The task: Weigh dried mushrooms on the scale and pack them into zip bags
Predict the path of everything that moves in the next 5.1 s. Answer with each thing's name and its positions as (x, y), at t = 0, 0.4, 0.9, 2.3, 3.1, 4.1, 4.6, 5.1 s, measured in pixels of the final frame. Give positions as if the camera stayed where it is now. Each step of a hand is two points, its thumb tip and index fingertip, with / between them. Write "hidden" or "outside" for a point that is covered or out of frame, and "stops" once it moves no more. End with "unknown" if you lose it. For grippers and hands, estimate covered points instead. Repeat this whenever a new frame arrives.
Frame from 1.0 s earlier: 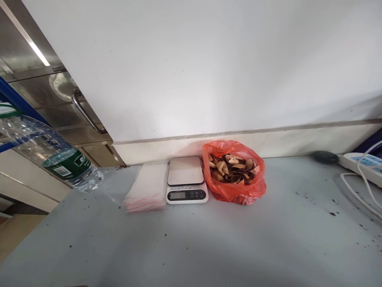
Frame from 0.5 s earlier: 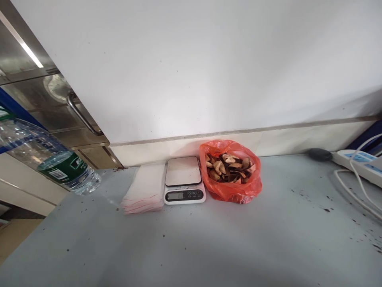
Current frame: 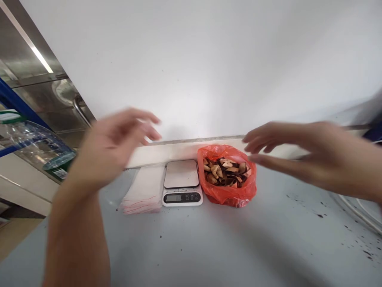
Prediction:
handful of dried mushrooms: hidden hidden hidden (223, 154) (177, 176) (179, 169) stops
right hand: (256, 158)/(248, 154) (228, 173)/(226, 173) (216, 180)/(215, 173) (218, 162)/(220, 164) (187, 174)/(175, 176) (222, 177)/(216, 176) (214, 174)/(214, 173) (216, 170)/(222, 169)

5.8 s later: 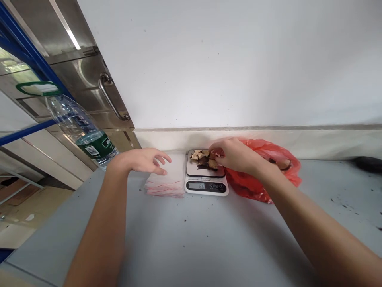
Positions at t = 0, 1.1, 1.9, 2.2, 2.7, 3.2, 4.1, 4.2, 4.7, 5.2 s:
dark and tan dried mushroom piece: (208, 164) (208, 165) (220, 153) (240, 159) hidden hidden hidden hidden hidden hidden
left hand: (168, 172)/(168, 162) (153, 180)/(166, 174) (156, 181)/(167, 174) (155, 179)/(167, 174) (162, 170)/(169, 159) (160, 170)/(169, 158) stops
right hand: (223, 160)/(211, 162) (218, 167)/(223, 162) (226, 160)/(228, 155) unknown

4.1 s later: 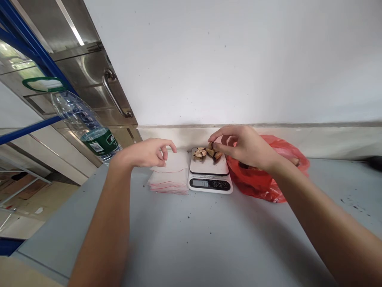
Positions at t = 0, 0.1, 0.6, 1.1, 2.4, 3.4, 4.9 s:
clear zip bag: hidden hidden hidden hidden (192, 148) (184, 156) hidden
handful of dried mushrooms: (207, 155) (207, 155) (207, 155) (207, 155) hidden hidden (205, 136)
left hand: (164, 165)/(172, 156) (164, 165)/(172, 156) (164, 166)/(172, 156) (163, 164)/(172, 156) (205, 173)/(204, 134) (189, 175)/(184, 154) unknown

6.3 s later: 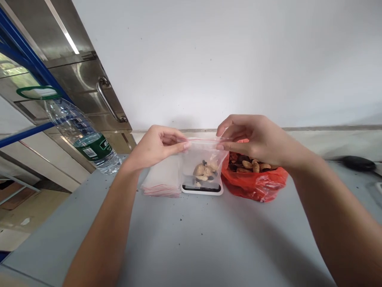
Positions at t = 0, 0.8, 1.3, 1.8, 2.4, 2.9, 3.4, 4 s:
clear zip bag: (203, 163) (202, 163) (206, 166) (214, 171) (211, 171) (244, 152) (309, 177) (320, 190)
handful of dried mushrooms: (205, 172) (204, 171) (210, 176) (216, 182) (212, 184) (228, 162) (298, 163) (304, 174)
red plastic bag of mushrooms: (254, 173) (254, 173) (254, 173) (254, 173) (254, 173) (254, 173) (254, 173) (269, 164)
left hand: (193, 147)/(191, 147) (197, 148)/(193, 151) (200, 145)/(195, 154) (205, 146)/(204, 153) (200, 144)/(198, 154) (237, 120)/(242, 122) (259, 184)/(255, 187) (240, 189)/(246, 199)
right hand: (213, 148)/(219, 143) (212, 152)/(219, 157) (209, 153)/(221, 161) (207, 151)/(228, 160) (213, 156)/(227, 164) (238, 154)/(231, 159) (314, 185)/(287, 172) (283, 158)/(282, 156)

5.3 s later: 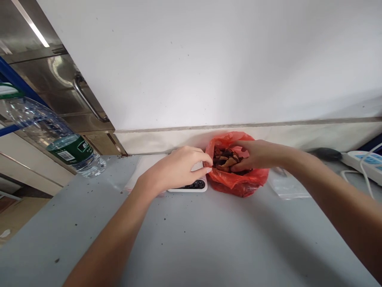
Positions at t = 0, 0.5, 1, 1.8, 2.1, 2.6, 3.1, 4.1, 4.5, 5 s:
small clump of dried mushrooms: hidden hidden (239, 156) (183, 162) (182, 165) (181, 162) stops
brown dried mushroom piece: hidden hidden hidden hidden hidden hidden hidden (201, 161) (195, 167) (195, 167)
red plastic bag of mushrooms: (236, 165) (237, 165) (236, 165) (224, 168) stops
left hand: (208, 167)/(212, 173) (208, 168)/(212, 174) (202, 165)/(207, 174) (161, 165)/(163, 160) (162, 168)/(165, 160) (148, 186)/(152, 179) (144, 185)/(150, 179) (155, 179)/(159, 170) (149, 184)/(156, 173) (141, 182)/(151, 176)
right hand: (231, 169)/(230, 162) (240, 173)/(235, 165) (240, 156)/(243, 160) (187, 157)/(182, 154) (180, 158)/(182, 154) (222, 160)/(222, 159) (222, 162)/(228, 158) (202, 169)/(193, 157) (195, 163)/(187, 152) (224, 161)/(222, 160)

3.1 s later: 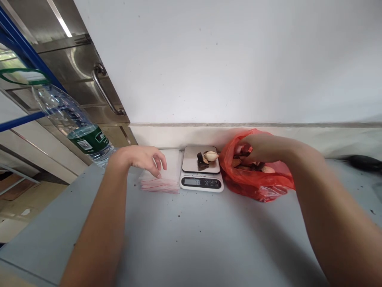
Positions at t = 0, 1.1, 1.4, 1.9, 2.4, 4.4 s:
brown dried mushroom piece: hidden (218, 159) (212, 165) stops
left hand: (160, 179)/(163, 173) (171, 174)/(172, 165) (165, 179)/(169, 167) (156, 176)/(165, 171) (151, 175)/(163, 171) (160, 174)/(167, 168)
right hand: (241, 161)/(249, 158) (219, 167)/(210, 154) (213, 161)/(203, 149) (244, 161)/(243, 159) (250, 162)/(249, 159) (259, 163)/(264, 159)

